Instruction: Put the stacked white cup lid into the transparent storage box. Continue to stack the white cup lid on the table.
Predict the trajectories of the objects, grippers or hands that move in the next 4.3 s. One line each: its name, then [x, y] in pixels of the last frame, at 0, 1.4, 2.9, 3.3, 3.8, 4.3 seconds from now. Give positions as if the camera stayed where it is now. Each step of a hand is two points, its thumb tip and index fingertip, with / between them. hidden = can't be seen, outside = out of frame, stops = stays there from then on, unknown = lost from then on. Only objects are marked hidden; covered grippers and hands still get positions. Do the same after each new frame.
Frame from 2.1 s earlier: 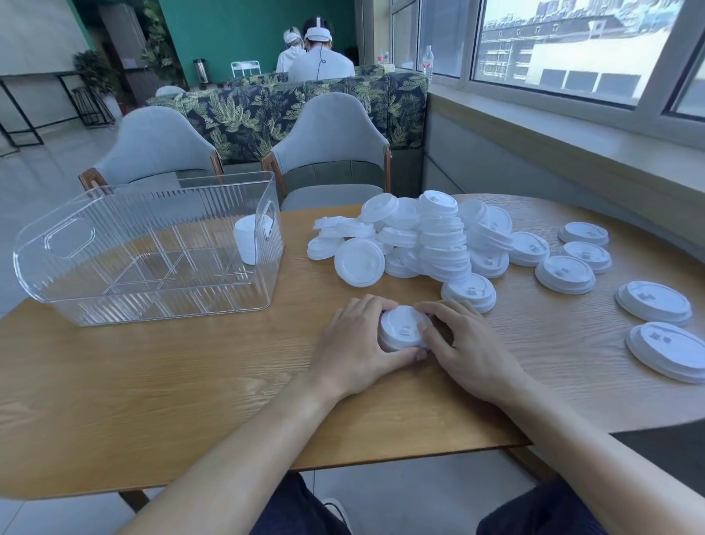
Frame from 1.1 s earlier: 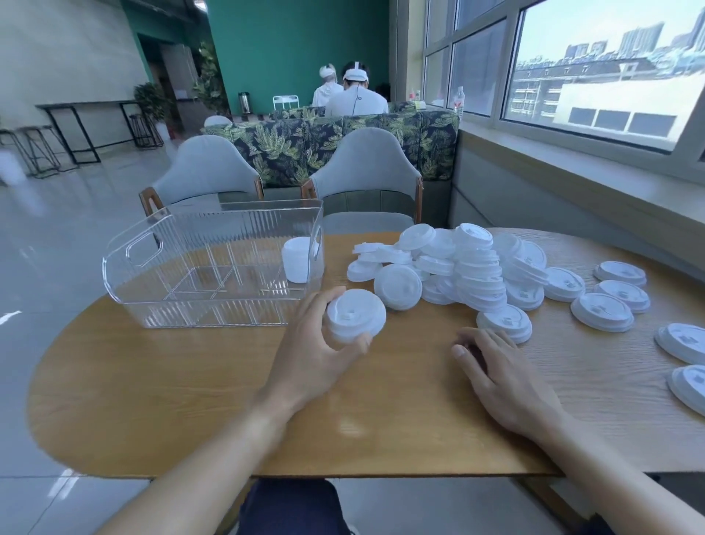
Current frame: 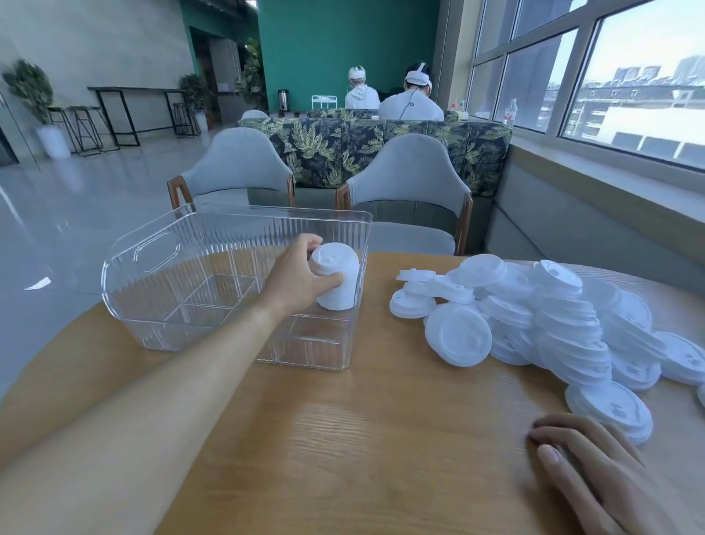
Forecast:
white cup lid: [609, 407] [609, 407] [609, 407] [611, 408] [625, 415] [637, 436]

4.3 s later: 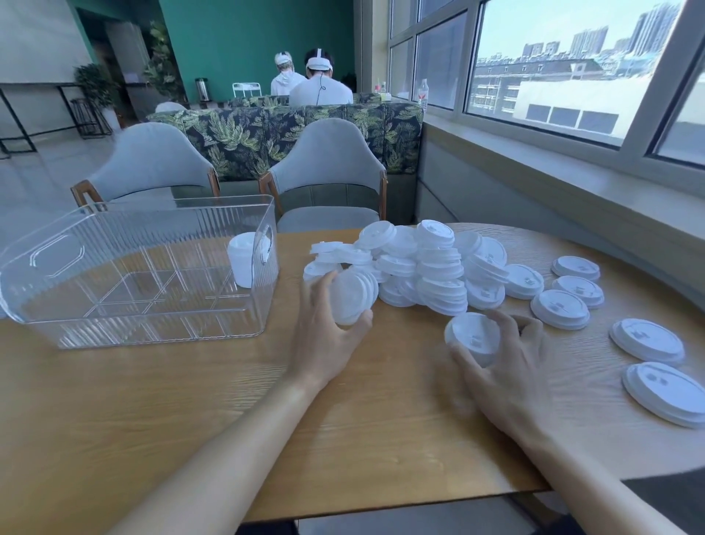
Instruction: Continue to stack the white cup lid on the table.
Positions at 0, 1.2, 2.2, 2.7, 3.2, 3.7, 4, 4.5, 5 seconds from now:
white cup lid: [350, 296] [365, 344] [415, 360] [414, 366] [414, 366] [416, 367] [410, 361] [388, 336] [380, 328]
white cup lid: [473, 336] [421, 374] [418, 382] hidden hidden hidden hidden hidden hidden
white cup lid: hidden [472, 332] [472, 332] [472, 332] [472, 332] [472, 332] [476, 330] [467, 344] [423, 364]
left hand: [367, 311]/[336, 272] [374, 364]/[355, 319] [418, 387]/[403, 339] [421, 393]/[405, 338] [419, 393]/[405, 340] [428, 393]/[407, 330] [423, 388]/[404, 330] [403, 359]/[382, 316] [392, 347]/[374, 311]
right hand: [451, 345]/[484, 312] [420, 394]/[422, 342] [445, 349]/[430, 338] [437, 357]/[427, 342] [437, 359]/[425, 344] [469, 341]/[466, 325] [467, 344]/[492, 312] [453, 358]/[484, 320] [410, 383]/[430, 340]

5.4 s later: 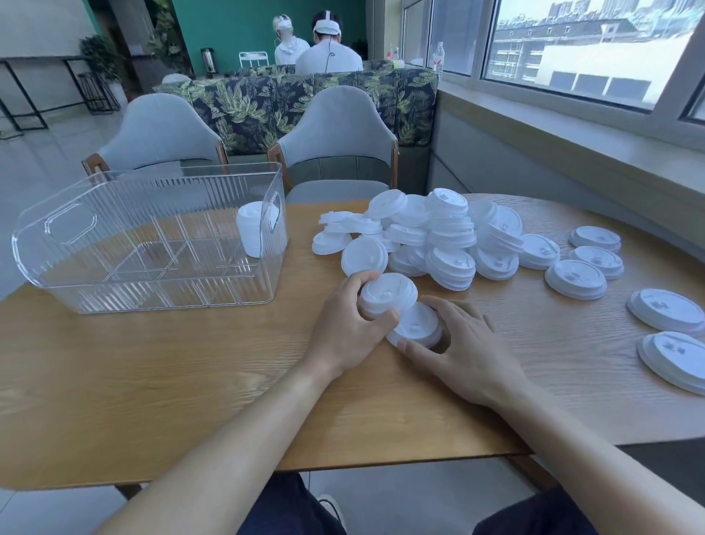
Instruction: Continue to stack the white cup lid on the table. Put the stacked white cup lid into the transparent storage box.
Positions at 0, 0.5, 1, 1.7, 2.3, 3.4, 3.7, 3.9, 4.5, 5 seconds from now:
white cup lid: [388, 295] [394, 302] [409, 315] [410, 319] [409, 320] [366, 309] [321, 292] [293, 265] [225, 209] [239, 204]
left hand: [397, 312]/[381, 276] [402, 318]/[387, 279] [420, 340]/[402, 290] [423, 345]/[401, 291] [422, 345]/[402, 297] [380, 333]/[359, 286] [332, 317]/[313, 270] [301, 291]/[284, 245] [234, 227]/[216, 191] [246, 216]/[226, 189]
right hand: [402, 339]/[417, 296] [406, 347]/[425, 297] [437, 314]/[428, 295] [432, 321]/[427, 300] [430, 321]/[426, 301] [424, 329]/[419, 327] [412, 336]/[410, 334] [392, 338]/[389, 332] [322, 320]/[322, 318] [306, 306]/[305, 293]

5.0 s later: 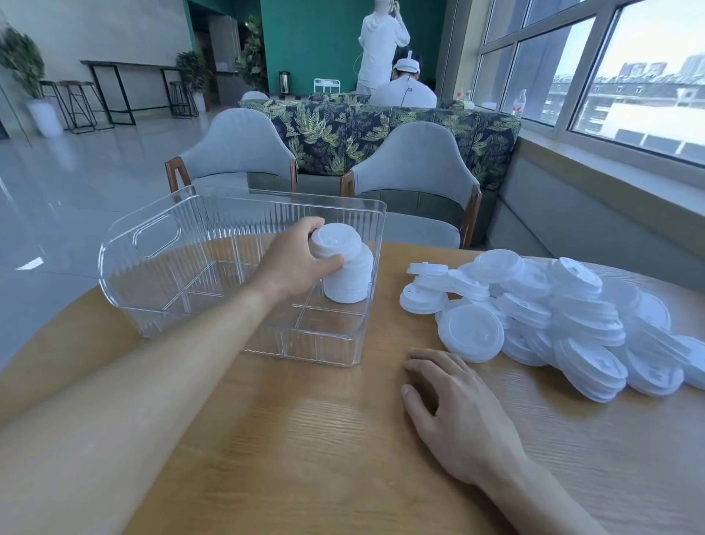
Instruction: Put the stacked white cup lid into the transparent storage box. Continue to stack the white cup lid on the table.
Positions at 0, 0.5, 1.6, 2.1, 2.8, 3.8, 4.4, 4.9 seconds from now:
white cup lid: [336, 243] [349, 247] stops
white cup lid: [470, 332] [470, 332] [470, 332] [470, 332] [470, 332] [468, 328] [480, 361] [497, 410]
white cup lid: [593, 363] [593, 363] [593, 363] [593, 363] [593, 363] [587, 363] [612, 397] [602, 475]
left hand: [343, 259]/[323, 223] [354, 260]/[341, 232] [356, 264]/[335, 225] [348, 276]/[338, 310] [490, 415]/[464, 352] [486, 355]/[452, 314] [504, 394]/[463, 343] [501, 443]/[487, 365]
right hand: [406, 387]/[402, 365] [405, 389]/[400, 367] [406, 389]/[401, 367] [438, 405]/[432, 399] [616, 466]/[606, 431] [588, 370]/[615, 339] [616, 421]/[635, 372] [615, 507]/[613, 431]

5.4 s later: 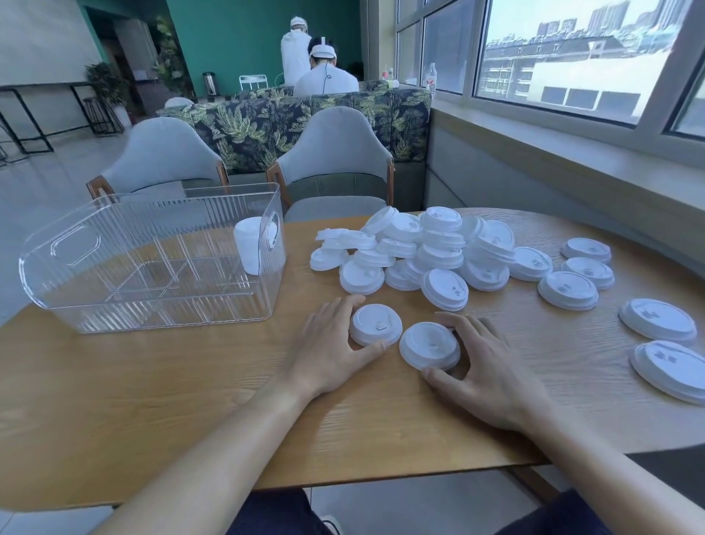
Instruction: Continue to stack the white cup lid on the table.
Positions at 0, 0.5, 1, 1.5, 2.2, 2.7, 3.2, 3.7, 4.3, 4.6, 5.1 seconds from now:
white cup lid: [376, 325] [374, 321] [418, 332] [426, 342] [425, 344] [424, 344] [413, 329] [391, 320] [394, 323] [394, 323] [374, 310]
white cup lid: [445, 289] [445, 289] [445, 289] [445, 289] [445, 289] [445, 289] [445, 289] [445, 286] [445, 287] [443, 288] [441, 311]
left hand: [386, 339]/[365, 298] [383, 338]/[362, 298] [423, 350]/[404, 304] [431, 364]/[413, 320] [435, 366]/[418, 323] [436, 365]/[420, 322] [423, 355]/[406, 306] [393, 342]/[387, 299] [406, 345]/[391, 296] [405, 343]/[388, 293] [387, 329]/[366, 289]
right hand: [428, 368]/[435, 314] [426, 371]/[435, 318] [447, 336]/[445, 320] [448, 332]/[440, 322] [447, 338]/[438, 324] [449, 336]/[437, 322] [456, 317]/[466, 294] [441, 301]/[464, 275] [440, 296]/[462, 269] [435, 297]/[455, 274] [430, 321]/[455, 291]

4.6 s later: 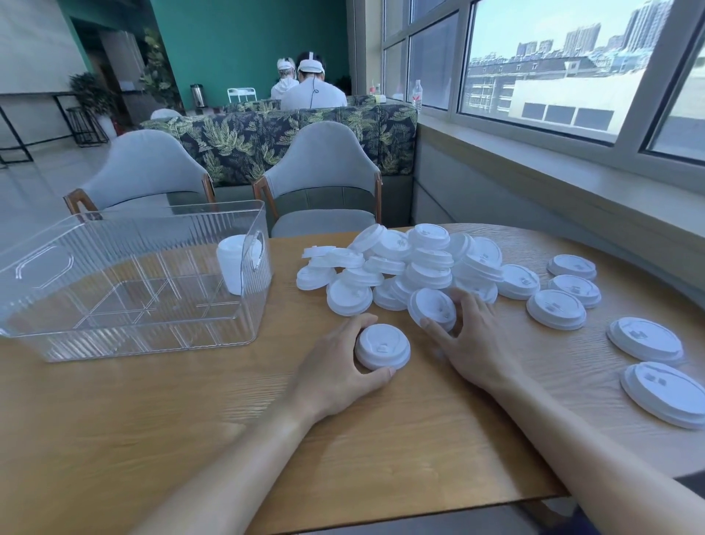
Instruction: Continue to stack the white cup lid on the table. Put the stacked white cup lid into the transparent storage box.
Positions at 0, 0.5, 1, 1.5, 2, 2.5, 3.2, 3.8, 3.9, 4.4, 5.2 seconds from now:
white cup lid: [382, 346] [362, 334] [365, 336] [369, 339] [402, 342] [409, 357] [408, 357] [408, 357] [408, 357] [397, 364] [189, 281]
white cup lid: [432, 310] [430, 335] [420, 360] [418, 363] [421, 373] [417, 380] hidden hidden hidden hidden hidden
left hand: [394, 369]/[377, 315] [375, 354]/[353, 312] [378, 356]/[355, 315] [384, 360]/[361, 314] [414, 364]/[390, 319] [423, 382]/[403, 334] [411, 380]/[400, 330] [412, 384]/[395, 333] [411, 384]/[395, 332] [408, 392]/[389, 328] [197, 307]/[185, 256]
right hand: [424, 319]/[443, 294] [419, 345]/[444, 313] [399, 371]/[432, 344] [422, 386]/[427, 331] [408, 392]/[417, 335] [440, 345]/[428, 336] [417, 373]/[418, 343] [411, 377]/[420, 341] [411, 377]/[420, 340] [405, 379]/[414, 342] [348, 373]/[345, 360]

